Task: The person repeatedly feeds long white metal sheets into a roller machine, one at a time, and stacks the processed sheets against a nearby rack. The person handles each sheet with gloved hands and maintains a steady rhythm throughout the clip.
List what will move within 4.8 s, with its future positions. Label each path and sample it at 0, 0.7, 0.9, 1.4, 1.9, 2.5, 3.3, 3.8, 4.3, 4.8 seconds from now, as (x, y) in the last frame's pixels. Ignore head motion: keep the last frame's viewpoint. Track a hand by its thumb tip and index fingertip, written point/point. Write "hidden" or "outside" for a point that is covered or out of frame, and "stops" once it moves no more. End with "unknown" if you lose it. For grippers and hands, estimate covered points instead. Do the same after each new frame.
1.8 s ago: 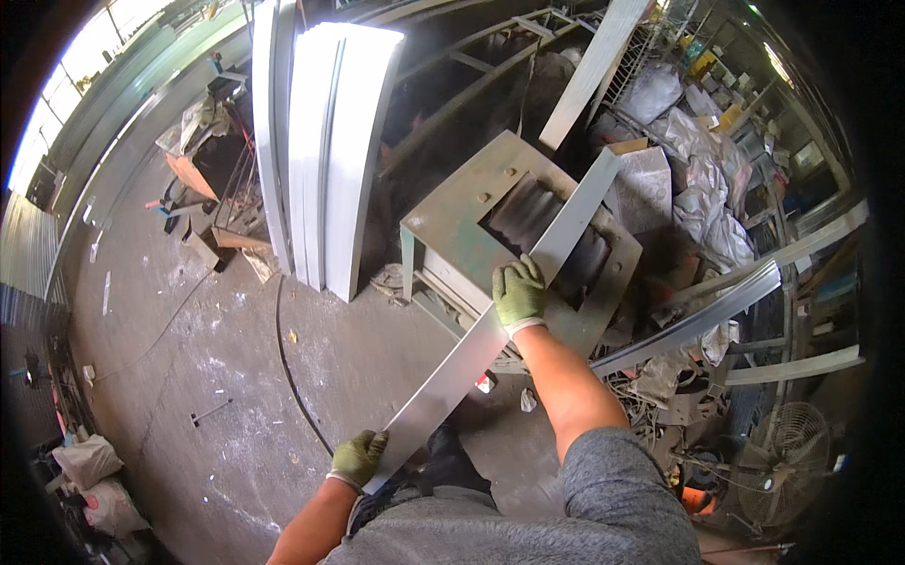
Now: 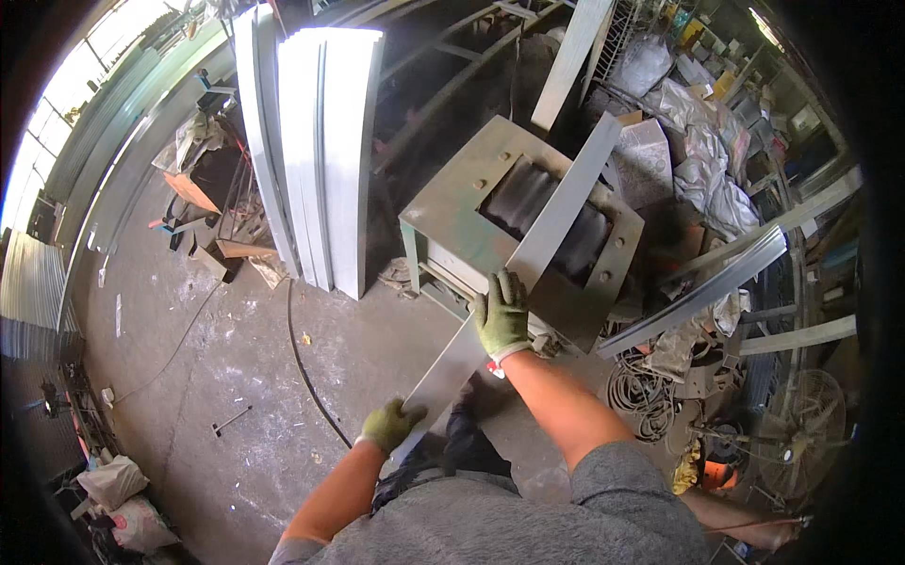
long white metal sheet: (506, 297) (576, 179) (566, 196) (571, 197) (567, 213) (536, 257) (536, 247) (518, 295) (479, 349) (437, 384)
left hand: (424, 410)/(404, 412) (537, 250)/(511, 254) (513, 284)/(490, 290) (530, 276)/(516, 275) (532, 301)/(517, 299) (471, 359)/(450, 362) (470, 355)/(444, 362) (448, 400)/(426, 404) (394, 459)/(380, 462) (340, 505)/(332, 503)
right hand: (479, 297)/(493, 275) (539, 275)/(543, 255) (536, 263)/(540, 247) (545, 222)/(552, 208) (538, 243)/(547, 225) (491, 306)/(505, 283) (516, 252)/(520, 242) (500, 272)/(505, 259) (448, 349)/(455, 332) (394, 416)/(401, 394)

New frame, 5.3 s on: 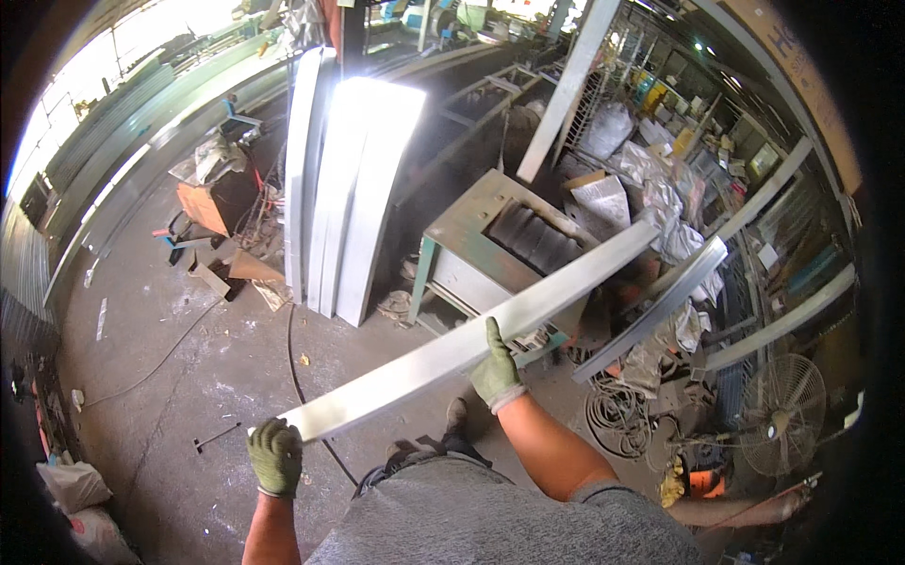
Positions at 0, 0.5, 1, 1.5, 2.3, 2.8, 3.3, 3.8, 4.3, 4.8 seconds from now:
long white metal sheet: (460, 349) (527, 297) (341, 241) (434, 374) (494, 321) (476, 367) (449, 398) (488, 332) (492, 337) (498, 311)
left hand: (293, 439)/(288, 433) (355, 423)/(345, 390) (264, 368)/(229, 339) (314, 491)/(296, 458) (428, 412)/(419, 410) (398, 479)/(386, 468) (356, 513)/(349, 499) (418, 426)/(405, 418) (411, 455)/(405, 451) (445, 386)/(430, 405)
right hand: (495, 324)/(469, 321) (508, 310)/(502, 297) (473, 322)/(467, 304) (449, 369)/(435, 360) (523, 285)/(517, 278) (490, 348)/(483, 339) (454, 386)/(449, 379) (518, 298)/(507, 290) (491, 323)/(488, 315) (489, 258)/(497, 268)

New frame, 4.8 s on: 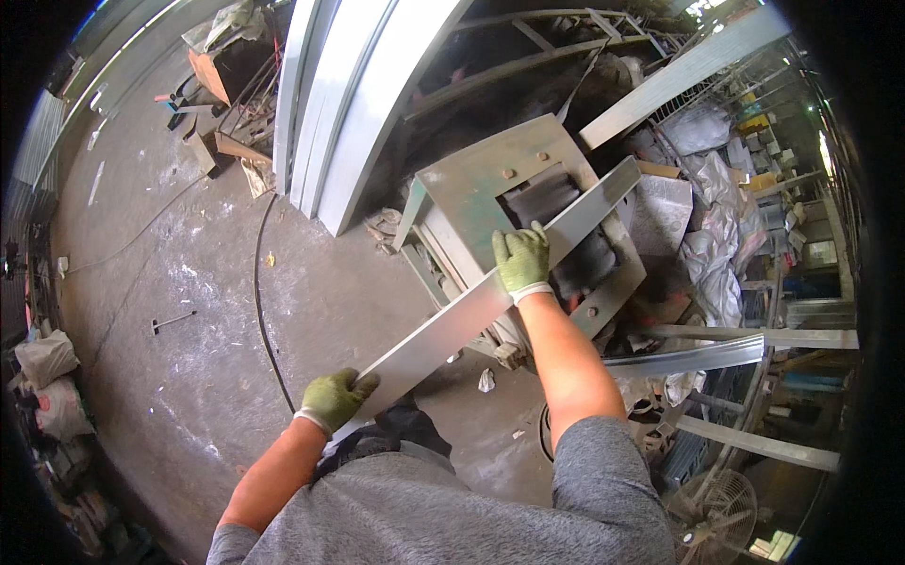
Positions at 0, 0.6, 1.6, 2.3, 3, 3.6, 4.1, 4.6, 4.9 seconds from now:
long white metal sheet: (478, 308) (426, 338) (402, 354) (425, 346) (385, 371) (456, 307) (427, 330) (376, 367) (389, 362)
left hand: (376, 380)/(357, 387) (308, 392)/(307, 400) (269, 411)/(269, 422) (300, 403)/(297, 413) (262, 427)/(260, 429) (341, 407)/(339, 366) (296, 430)/(303, 405) (260, 453)/(269, 435) (271, 450)/(275, 428)
right hand: (497, 232)/(504, 246) (440, 274)/(453, 288) (387, 313)/(398, 325) (426, 290)/(439, 304) (353, 352)/(360, 347) (451, 268)/(465, 285) (380, 314)/(397, 327) (318, 364)/(337, 376) (332, 362)/(352, 374)

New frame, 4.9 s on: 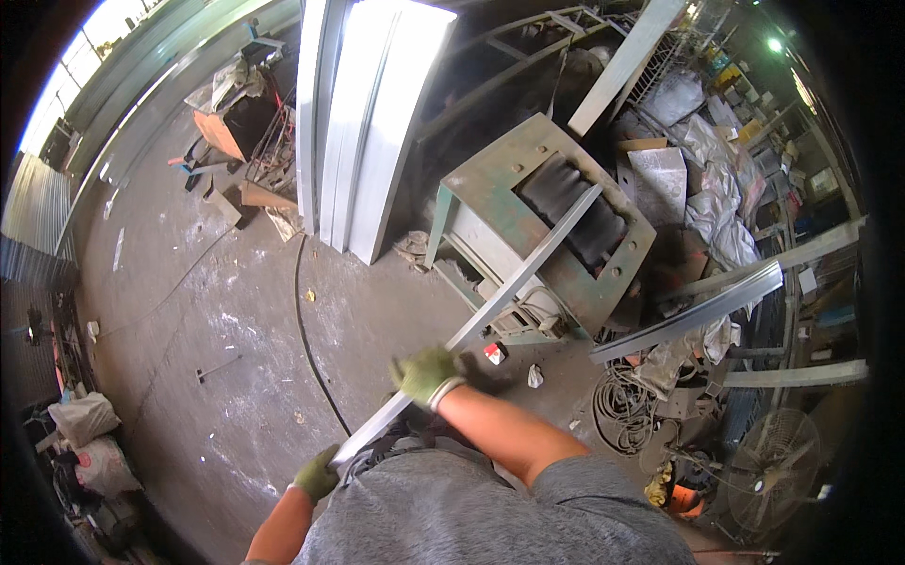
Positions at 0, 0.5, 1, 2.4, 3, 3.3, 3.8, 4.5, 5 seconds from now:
long white metal sheet: (444, 359) (490, 317) (510, 294) (442, 363) (498, 301) (462, 335) (423, 354) (481, 321) (491, 274)
left hand: (337, 466)/(340, 445) (385, 434)/(381, 416) (410, 397)/(413, 380) (316, 445)/(318, 458) (404, 371)/(398, 377) (338, 419)/(338, 432) (295, 440)/(294, 452) (306, 412)/(295, 399) (425, 366)/(395, 309)
right hand: (392, 361)/(412, 373) (443, 321)/(459, 331) (482, 258)/(492, 270) (380, 368)/(396, 379) (480, 259)/(494, 273) (411, 334)/(426, 343) (394, 357)/(400, 343) (539, 298)/(513, 286) (465, 301)/(452, 293)

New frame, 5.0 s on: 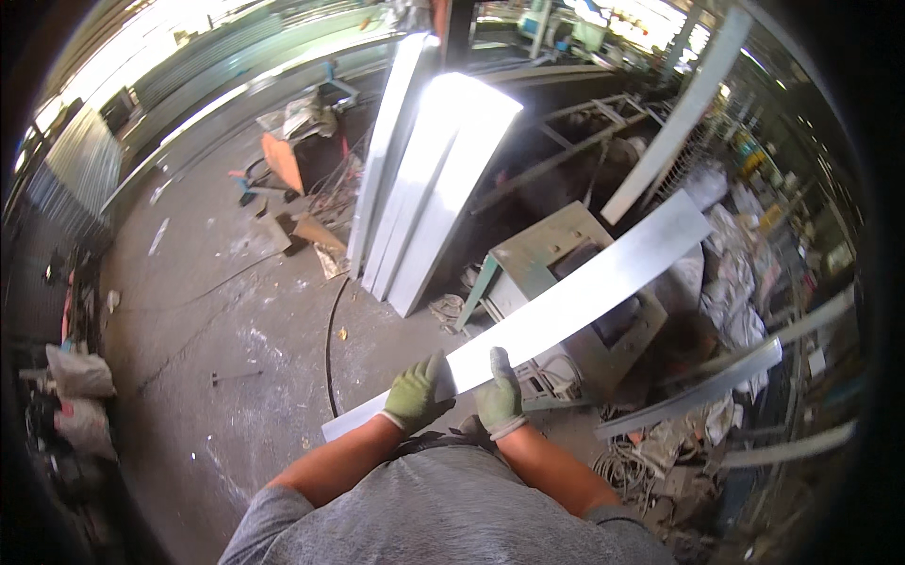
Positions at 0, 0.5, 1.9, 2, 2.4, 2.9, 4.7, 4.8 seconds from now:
long white metal sheet: (520, 336) (508, 333) (425, 206) (430, 207) (454, 206) (452, 207) hidden hidden
left hand: (452, 406)/(435, 352) (484, 368)/(464, 316) (434, 236)/(415, 209) (436, 237)/(418, 209) (442, 229)/(423, 209) (445, 240)/(437, 238) (402, 386)/(391, 386) (399, 391)/(387, 393)
right hand: (498, 353)/(487, 346) (521, 337)/(517, 335) (536, 366)/(534, 369) (534, 368)/(532, 372) (529, 381)/(529, 383) (526, 388)/(525, 393) (644, 433)/(656, 449) (656, 425)/(668, 442)

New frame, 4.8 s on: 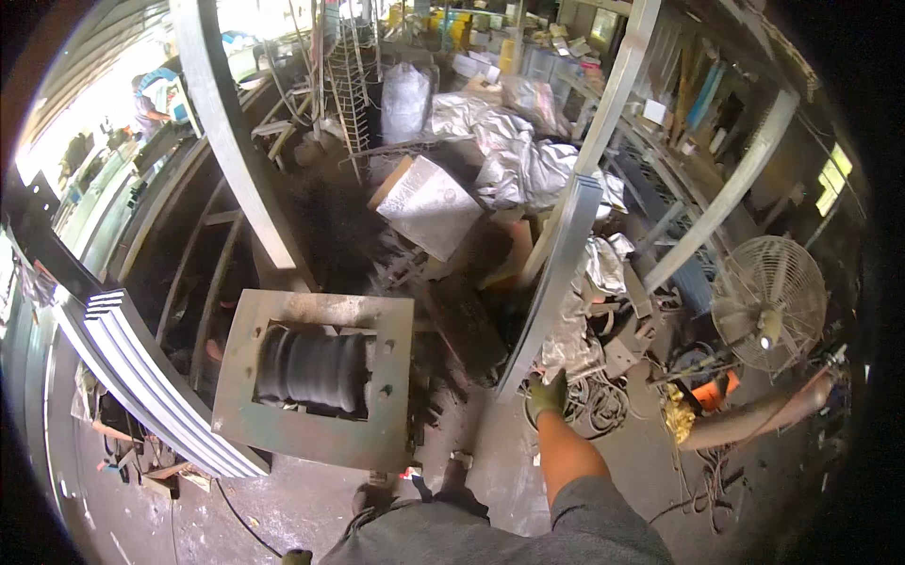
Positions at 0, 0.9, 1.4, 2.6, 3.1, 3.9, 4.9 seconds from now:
long white metal sheet: hidden (555, 275) (568, 337) (319, 465) (308, 436) (314, 494) (315, 434)
left hand: (305, 546)/(304, 552) outside (354, 560)/(344, 557) outside outside outside outside
right hand: (530, 373)/(563, 366) (553, 256)/(578, 254) (566, 326)/(589, 300) (309, 434)/(313, 429) (298, 402)/(313, 410) (295, 472)/(310, 467) (326, 434)/(328, 452)

